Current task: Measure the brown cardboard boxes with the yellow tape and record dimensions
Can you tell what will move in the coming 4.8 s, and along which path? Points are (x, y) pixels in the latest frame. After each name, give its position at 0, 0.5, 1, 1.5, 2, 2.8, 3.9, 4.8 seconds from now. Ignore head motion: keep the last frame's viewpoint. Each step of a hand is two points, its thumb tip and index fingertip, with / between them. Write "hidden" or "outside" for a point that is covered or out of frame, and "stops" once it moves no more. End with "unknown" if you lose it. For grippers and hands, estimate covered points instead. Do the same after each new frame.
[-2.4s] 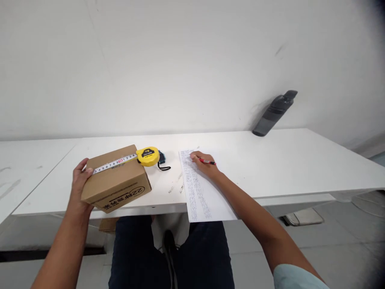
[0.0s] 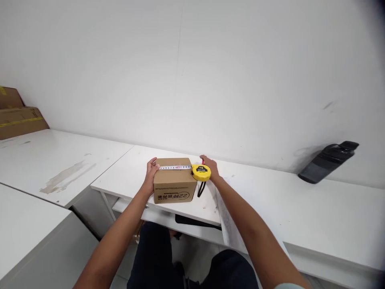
brown cardboard box with yellow tape: (174, 180) (173, 181) (179, 179) (179, 179) (181, 179) hidden (183, 189) (185, 199)
yellow tape measure: (202, 172) (200, 171) (201, 156) (208, 167) (210, 166) (224, 172) (247, 186) (229, 189)
left hand: (159, 164)/(156, 159) (159, 164)/(156, 159) (161, 164)/(156, 162) (177, 153)/(170, 157) (183, 156)/(172, 149) unknown

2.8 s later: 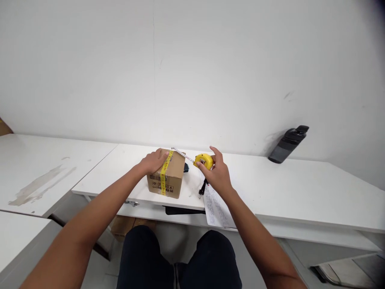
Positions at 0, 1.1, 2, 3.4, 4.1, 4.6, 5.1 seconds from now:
brown cardboard box with yellow tape: hidden (169, 182) (170, 191) (183, 188) (183, 188) (183, 184) (160, 169)
yellow tape measure: (204, 161) (222, 172) (206, 174) (203, 173) (211, 166) (211, 159) (180, 154)
right hand: (198, 162)/(209, 147) (220, 172)/(226, 163) (204, 178)/(201, 170) (201, 174)/(195, 172) (209, 168)/(200, 170) (207, 163)/(204, 153) (181, 153)/(175, 150)

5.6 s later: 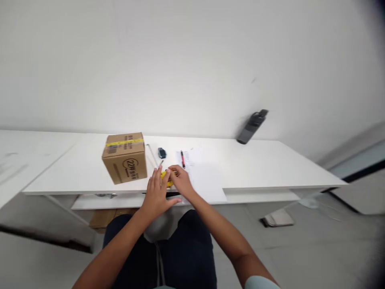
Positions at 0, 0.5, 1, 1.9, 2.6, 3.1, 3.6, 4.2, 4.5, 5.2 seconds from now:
yellow tape measure: (167, 177) (171, 182) (168, 178) (167, 179) (160, 174) (156, 176) stops
red and black pen: (183, 159) (189, 156) (194, 156) (204, 154) (204, 155) (204, 154) (205, 153) (204, 154) (203, 154) (193, 162)
left hand: (179, 199)/(171, 172) (179, 188)/(172, 174) (174, 182)/(176, 177) (174, 179)/(173, 175) (166, 172)/(163, 162) (170, 252)/(160, 240) (164, 260)/(168, 250) (172, 264)/(169, 250) (164, 210)/(161, 207) (126, 146)/(121, 142)
right hand: (170, 170)/(169, 171) (191, 157)/(184, 152) (198, 157)/(190, 154) (196, 156)/(195, 159) (196, 157)/(196, 161) (197, 158)/(199, 161) (199, 157)/(202, 160) (198, 158)/(200, 161) (198, 157)/(201, 161) (198, 161)/(193, 155)

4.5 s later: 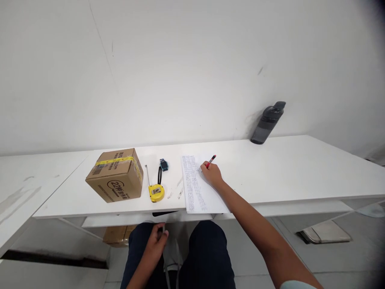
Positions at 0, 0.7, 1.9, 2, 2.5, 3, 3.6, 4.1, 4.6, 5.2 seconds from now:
brown cardboard box with yellow tape: (115, 174) (118, 177) (115, 184) (116, 184) (117, 185) (121, 181) (122, 182) (121, 196) (131, 190) (133, 183)
yellow tape measure: (156, 193) (156, 193) (131, 170) (132, 171) (126, 170) (137, 171) (136, 171) (130, 181) (147, 178) (142, 172)
red and black pen: (209, 163) (198, 173) (171, 166) stops
left hand: (167, 231)/(166, 226) (118, 166)/(116, 160) (116, 177)/(98, 150) (116, 177)/(100, 152) (119, 177)/(108, 157) (121, 177)/(115, 161) (120, 175)/(114, 160) (103, 166)/(97, 159) (113, 167)/(120, 164) (121, 167)/(127, 167)
right hand: (203, 167)/(207, 171) (204, 171)/(198, 165) (139, 170)/(122, 166) (140, 170)/(123, 166) (134, 170)/(118, 167) (145, 172)/(134, 173) (142, 172)/(132, 172) (127, 184)/(118, 176) (148, 185)/(134, 176) (142, 182)/(131, 173)

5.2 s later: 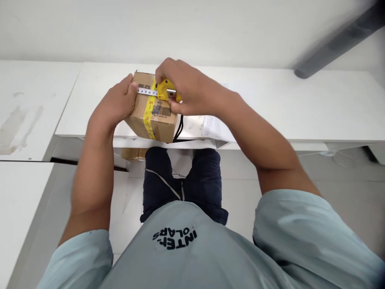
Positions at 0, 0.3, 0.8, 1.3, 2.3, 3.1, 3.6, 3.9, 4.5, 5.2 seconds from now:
yellow tape measure: (169, 91) (185, 93) (189, 100) (212, 86) (180, 104) (182, 99) (189, 96) (187, 87) stops
red and black pen: (203, 88) (203, 88) (203, 88) (203, 88) (203, 88) (203, 88) (203, 88) (200, 86) (243, 97) (240, 99)
left hand: (137, 82)/(141, 85) (139, 83)/(143, 81) (137, 83)/(136, 74) (112, 79)/(124, 93) (153, 134)/(141, 118) (132, 88)/(123, 83) (131, 86)/(127, 83) (131, 86)/(123, 83) stops
right hand: (168, 104)/(158, 90) (186, 108)/(176, 93) (183, 112)/(180, 100) (200, 102)/(203, 73) (173, 102)/(167, 71) (175, 101)/(168, 95) (212, 67)/(207, 50) (206, 87)/(205, 86) (232, 88)/(224, 102) (229, 94)/(225, 104)

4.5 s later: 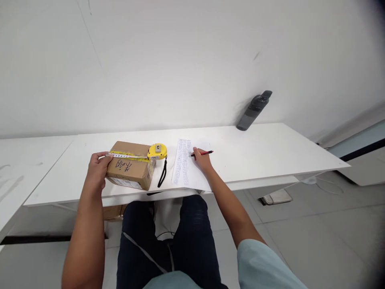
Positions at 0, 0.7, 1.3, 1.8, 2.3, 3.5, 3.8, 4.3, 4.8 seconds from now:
brown cardboard box with yellow tape: (130, 165) (131, 165) (130, 165) (130, 165) (129, 170) (134, 171) (135, 172) (140, 169) (138, 169)
yellow tape measure: (158, 151) (157, 151) (157, 151) (158, 151) (158, 155) (159, 166) (156, 174) (148, 177) (147, 175)
red and black pen: (203, 153) (202, 154) (203, 155) (206, 154) (195, 160) (166, 170) (143, 178) stops
right hand: (194, 147)/(193, 157) (194, 151)/(193, 158) (195, 151)/(196, 158) (198, 151)/(199, 158) (191, 154)/(190, 159) (157, 168)/(154, 156) (155, 177)/(153, 162) (146, 180)/(143, 166) (141, 185)/(145, 161)

